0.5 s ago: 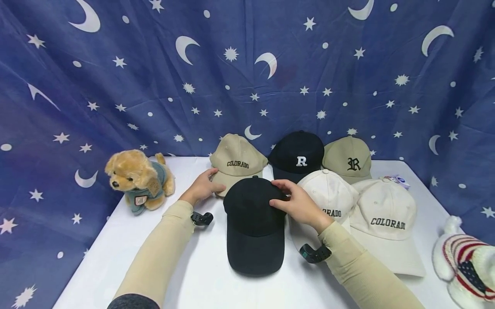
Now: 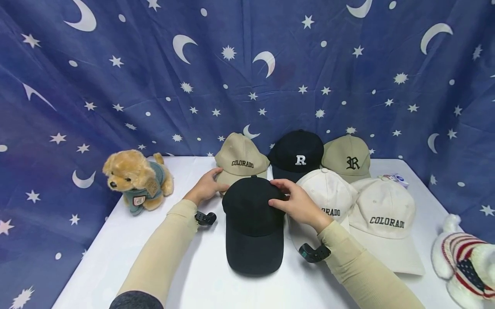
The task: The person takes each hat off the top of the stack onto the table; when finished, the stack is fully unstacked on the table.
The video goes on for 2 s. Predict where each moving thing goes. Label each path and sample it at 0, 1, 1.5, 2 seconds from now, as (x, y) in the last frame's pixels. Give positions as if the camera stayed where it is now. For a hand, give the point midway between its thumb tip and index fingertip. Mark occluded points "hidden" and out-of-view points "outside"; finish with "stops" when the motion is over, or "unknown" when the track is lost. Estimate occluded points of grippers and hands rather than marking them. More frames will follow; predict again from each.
left hand: (225, 176) (230, 174) (229, 172) (225, 166)

